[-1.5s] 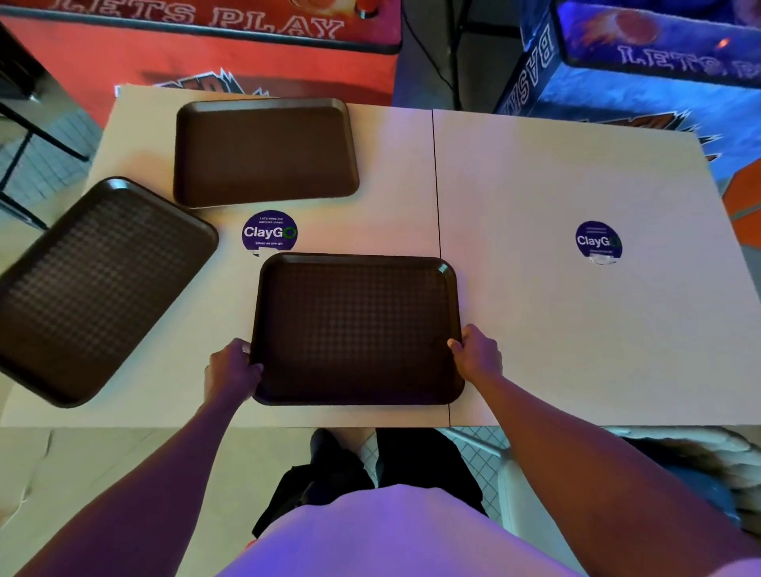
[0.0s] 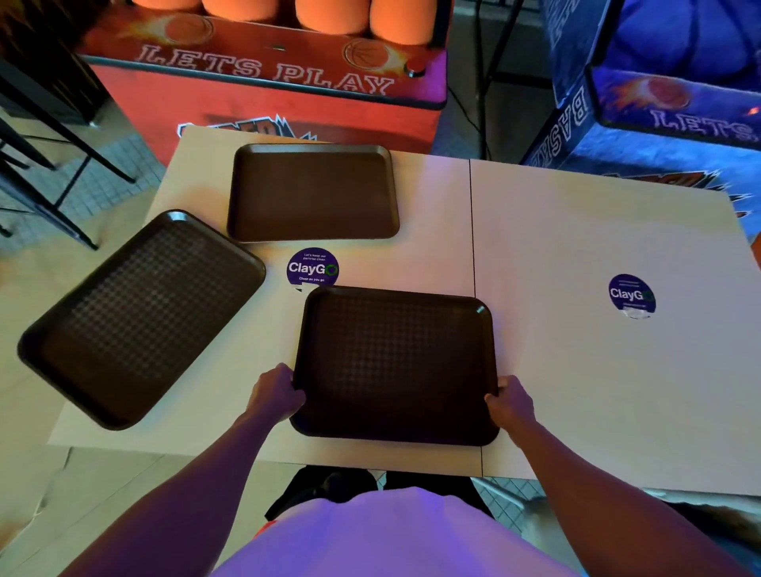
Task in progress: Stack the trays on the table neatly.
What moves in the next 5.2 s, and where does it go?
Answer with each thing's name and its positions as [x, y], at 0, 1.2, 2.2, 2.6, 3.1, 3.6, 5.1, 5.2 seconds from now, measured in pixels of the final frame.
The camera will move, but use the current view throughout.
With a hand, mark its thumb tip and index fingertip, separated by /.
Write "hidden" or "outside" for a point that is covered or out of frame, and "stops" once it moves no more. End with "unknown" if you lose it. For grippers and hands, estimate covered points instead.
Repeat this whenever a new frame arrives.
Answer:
dark textured plastic tray: [395, 365] [373, 382] [373, 382] [373, 382] [373, 382] [373, 382] hidden hidden
dark textured plastic tray: [143, 316] [142, 314] [158, 314] [160, 300] [260, 292] [358, 318] [395, 363] [395, 363]
left hand: [298, 393]/[291, 380] [120, 370]/[106, 374] [84, 417]/[65, 409] [76, 405]/[55, 394] [156, 367]/[138, 350] [256, 352]/[251, 333] [296, 392]/[298, 364] [297, 392]/[298, 364]
right hand: [490, 399]/[499, 385] [263, 295]/[285, 276] [221, 264]/[241, 251] [244, 261]/[255, 243] [350, 285]/[365, 275] [453, 341]/[463, 334] [494, 400]/[508, 385] [493, 400]/[507, 385]

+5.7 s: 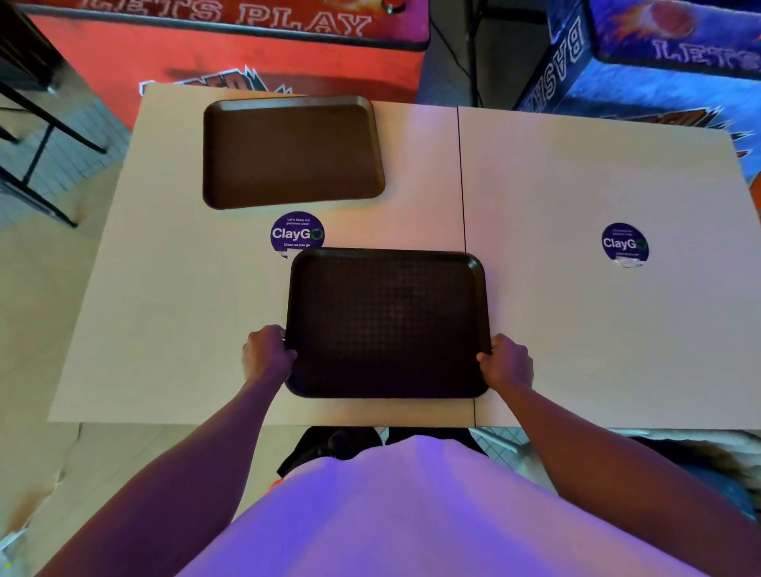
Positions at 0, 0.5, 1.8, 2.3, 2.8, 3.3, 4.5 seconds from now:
dark textured plastic tray: [388, 322] [383, 320] [395, 325] [396, 342] stops
smooth brown plastic tray: [293, 151] [293, 151] [293, 151] [293, 151] [294, 154] [257, 194] [284, 205]
left hand: [293, 354]/[286, 336] [291, 352]/[286, 337] [292, 308]/[273, 305] [210, 207]/[213, 217] [216, 208]/[203, 201] [180, 258]/[171, 254] [176, 234]/[171, 230]
right hand: [483, 354]/[494, 351] [481, 352]/[493, 342] [457, 308]/[478, 285] [400, 309]/[411, 292] [379, 283]/[382, 273] [346, 204]/[357, 197] [368, 217]/[378, 202]

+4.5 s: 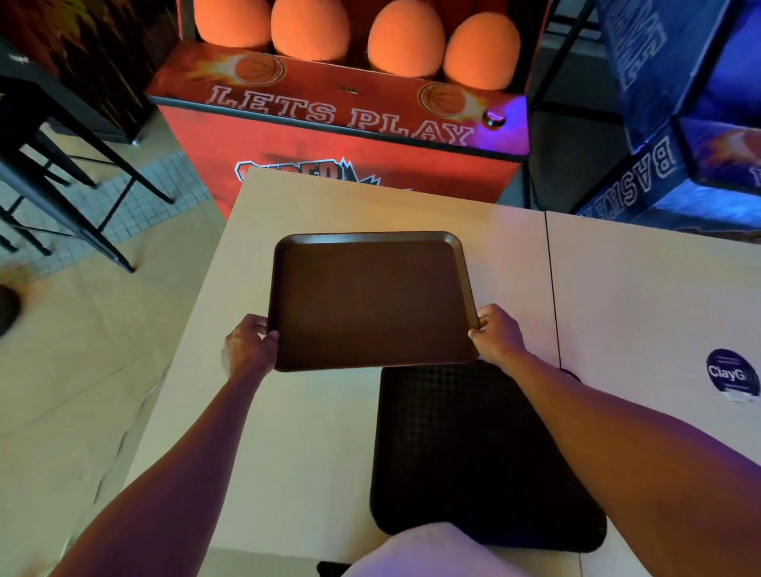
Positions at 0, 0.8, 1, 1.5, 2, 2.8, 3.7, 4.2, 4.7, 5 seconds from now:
smooth brown plastic tray: [372, 300] [465, 374] [485, 407] [490, 453] [489, 458] [487, 456] [551, 440] [607, 433] [680, 424] [700, 411]
left hand: [273, 331]/[268, 326] [365, 411]/[358, 399] [389, 446]/[378, 434] [390, 497]/[382, 482] [404, 502]/[384, 467] [431, 560]/[388, 470] [483, 495]/[463, 408] [542, 468]/[532, 388] [625, 457]/[614, 380] [651, 443]/[638, 372]
right hand: [471, 330]/[479, 314] [585, 446]/[595, 431] [614, 487]/[623, 471] [623, 534]/[630, 514] [613, 518]/[625, 498] [569, 556]/[618, 476] [608, 559]/[662, 545] [665, 548]/[714, 543] [748, 529]/outside outside

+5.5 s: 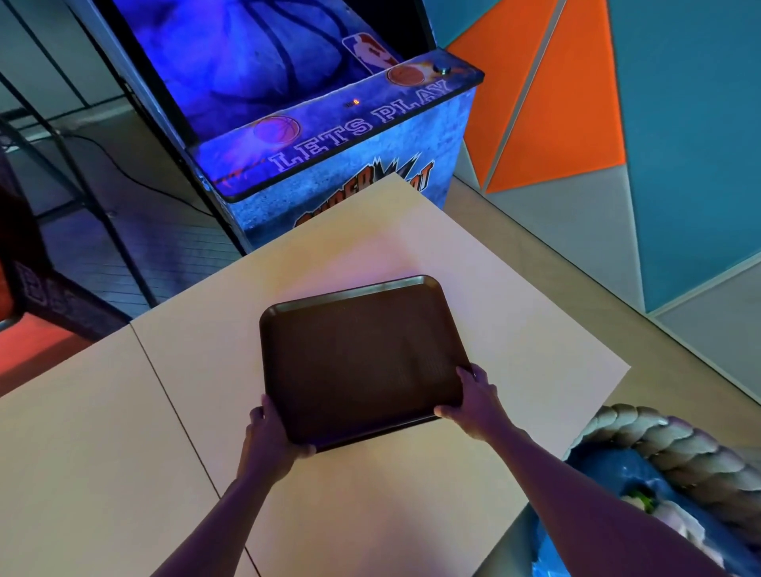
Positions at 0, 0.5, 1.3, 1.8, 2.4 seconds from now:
smooth brown plastic tray: [364, 360] [366, 314] [368, 265] [372, 247] [372, 245]
left hand: [319, 454]/[276, 398] [331, 392]/[285, 351] [344, 329]/[306, 305] [340, 315]/[320, 301] [342, 314]/[326, 303]
right hand: [434, 408]/[461, 368] [433, 351]/[456, 318] [437, 287]/[453, 257] [443, 254]/[455, 246] [437, 247]/[455, 240]

